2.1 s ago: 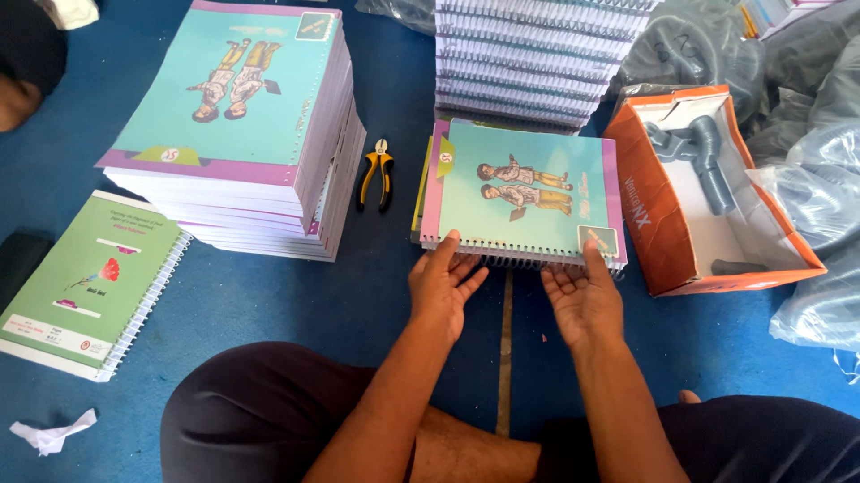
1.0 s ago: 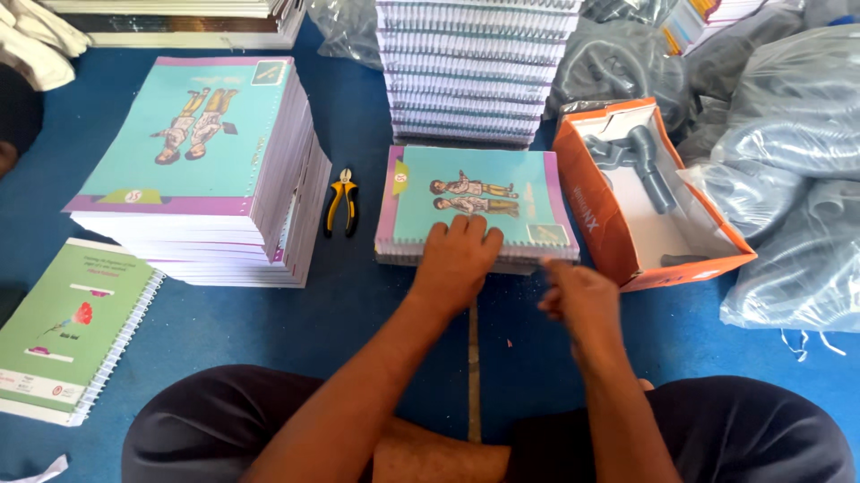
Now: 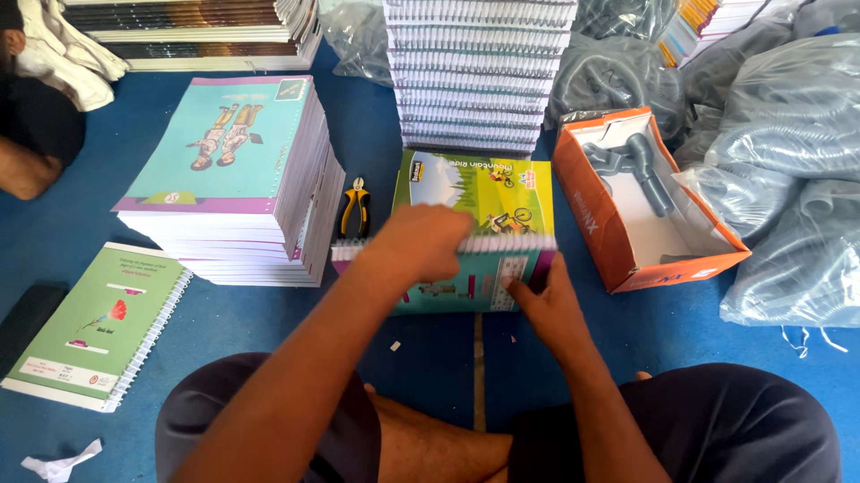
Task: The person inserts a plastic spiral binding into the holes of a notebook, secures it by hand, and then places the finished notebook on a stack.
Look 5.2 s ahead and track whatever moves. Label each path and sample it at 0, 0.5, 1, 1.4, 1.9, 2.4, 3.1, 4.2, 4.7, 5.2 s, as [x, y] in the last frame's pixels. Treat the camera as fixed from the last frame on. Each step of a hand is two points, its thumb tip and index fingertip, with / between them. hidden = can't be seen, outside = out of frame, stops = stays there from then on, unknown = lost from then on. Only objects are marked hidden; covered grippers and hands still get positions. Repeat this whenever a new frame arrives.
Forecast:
teal and purple spiral notebook: [454, 272] [441, 270] [445, 272] [444, 272] [445, 270] [448, 277] [446, 300] [444, 294] [449, 299] [448, 287]
left hand: [445, 257]/[455, 243] [540, 271]/[532, 236] [546, 251]/[543, 229] [548, 252]/[544, 235] [550, 249]/[548, 231] [553, 248]/[543, 239] [541, 254]/[537, 239] [540, 253]/[545, 222] [542, 263]/[531, 243] [541, 251]/[537, 216]
right hand: [506, 278]/[526, 248] [531, 279]/[528, 247] [554, 258]/[550, 244] [554, 252]/[544, 243] [551, 254]/[545, 245] [554, 250]/[549, 245] [555, 247]/[544, 245] [562, 238]/[553, 242] [556, 246]/[548, 250] [537, 262]/[533, 236]

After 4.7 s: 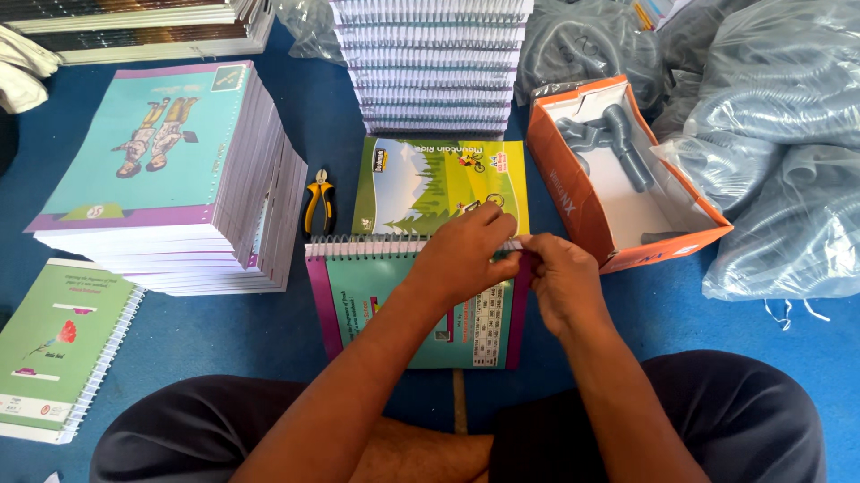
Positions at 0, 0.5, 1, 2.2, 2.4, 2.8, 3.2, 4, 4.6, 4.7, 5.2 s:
teal and purple spiral notebook: [419, 302] [416, 290] [419, 284] [463, 278] [443, 267] [435, 253] [417, 264] [436, 251] stops
left hand: [515, 259]/[503, 238] [513, 248]/[506, 210] [477, 259]/[473, 223] [468, 286]/[483, 279] [421, 289]/[424, 291] [376, 249]/[381, 257] [367, 233]/[386, 241] [497, 261]/[507, 209] [522, 228]/[521, 207] [528, 225]/[530, 195] [547, 228]/[545, 213]
right hand: [531, 239]/[524, 243] [511, 257]/[507, 228] [496, 264]/[503, 240] [502, 256]/[541, 169] [510, 256]/[519, 170] [502, 250]/[517, 218] [489, 262]/[494, 243] [499, 261]/[505, 240] [544, 232]/[537, 223] [549, 229]/[540, 221] [553, 227]/[544, 223]

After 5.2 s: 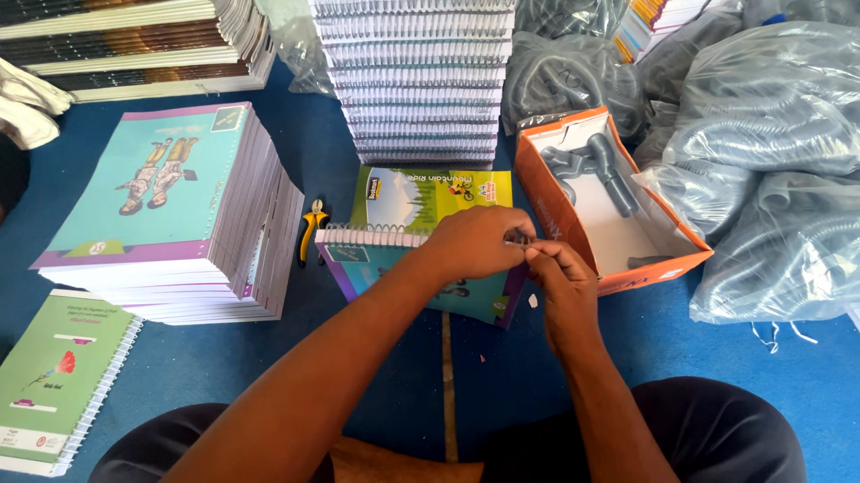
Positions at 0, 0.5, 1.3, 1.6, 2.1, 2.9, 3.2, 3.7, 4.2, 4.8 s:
left hand: [527, 254]/[526, 239] [527, 258]/[528, 238] [526, 249]/[520, 244] [520, 241]/[514, 234] [513, 246]/[529, 223] [525, 250]/[529, 228] [522, 252]/[527, 245] [523, 250]/[528, 226] [525, 254]/[523, 230] [455, 248]/[461, 203]
right hand: [534, 253]/[526, 249] [539, 248]/[531, 252] [529, 251]/[522, 249] [529, 248]/[522, 249] [541, 242]/[534, 244] [541, 241]/[542, 246] [543, 241]/[536, 239] [548, 238]/[539, 237] [534, 235]/[534, 236] [508, 268]/[512, 247]

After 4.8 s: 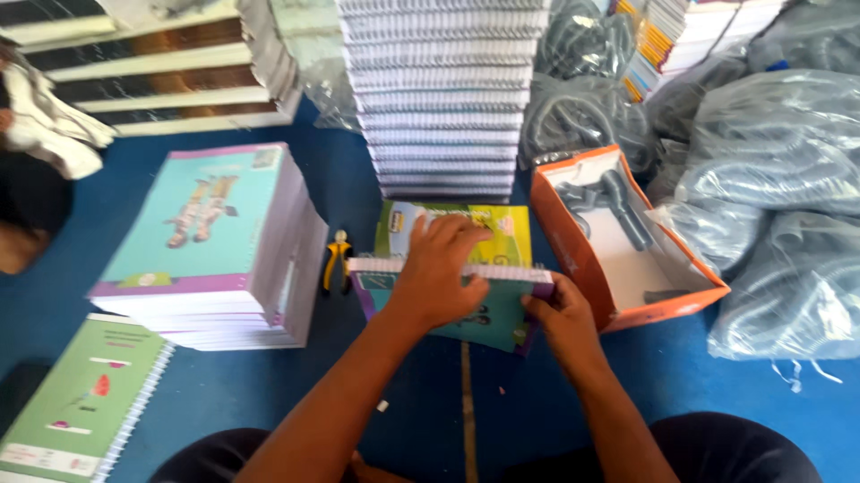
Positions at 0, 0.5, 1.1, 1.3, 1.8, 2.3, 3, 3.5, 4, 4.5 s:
teal and purple spiral notebook: [450, 302] [446, 307] [446, 287] [449, 241] [451, 235] [442, 201] [435, 171] [421, 165] [416, 178] [427, 135]
left hand: [476, 281]/[482, 238] [367, 302]/[351, 265] [371, 272]/[362, 260] [368, 227]/[358, 214] [380, 242]/[364, 221] [366, 213]/[357, 196] [366, 150]/[360, 125] [393, 132]/[405, 83] [384, 114]/[370, 36] [358, 204]/[371, 211]
right hand: [525, 299]/[528, 278] [521, 307]/[525, 286] [521, 289]/[529, 265] [529, 246]/[536, 225] [513, 254]/[525, 229] [511, 223]/[514, 200] [522, 218]/[539, 243] [431, 134]/[435, 83] [439, 139]/[433, 118] [483, 89]/[473, 73]

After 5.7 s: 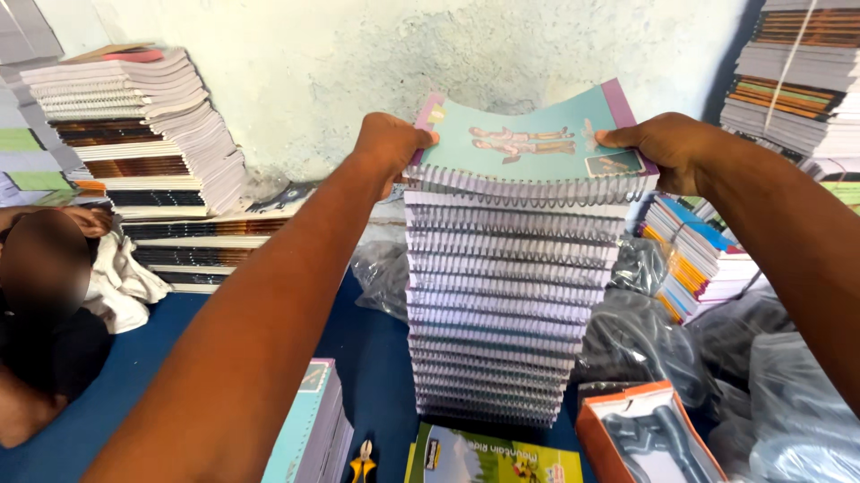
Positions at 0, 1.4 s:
left hand: [436, 138]/[427, 143] [427, 156]/[429, 168]
right hand: [600, 138]/[599, 153] [616, 122]/[586, 167]

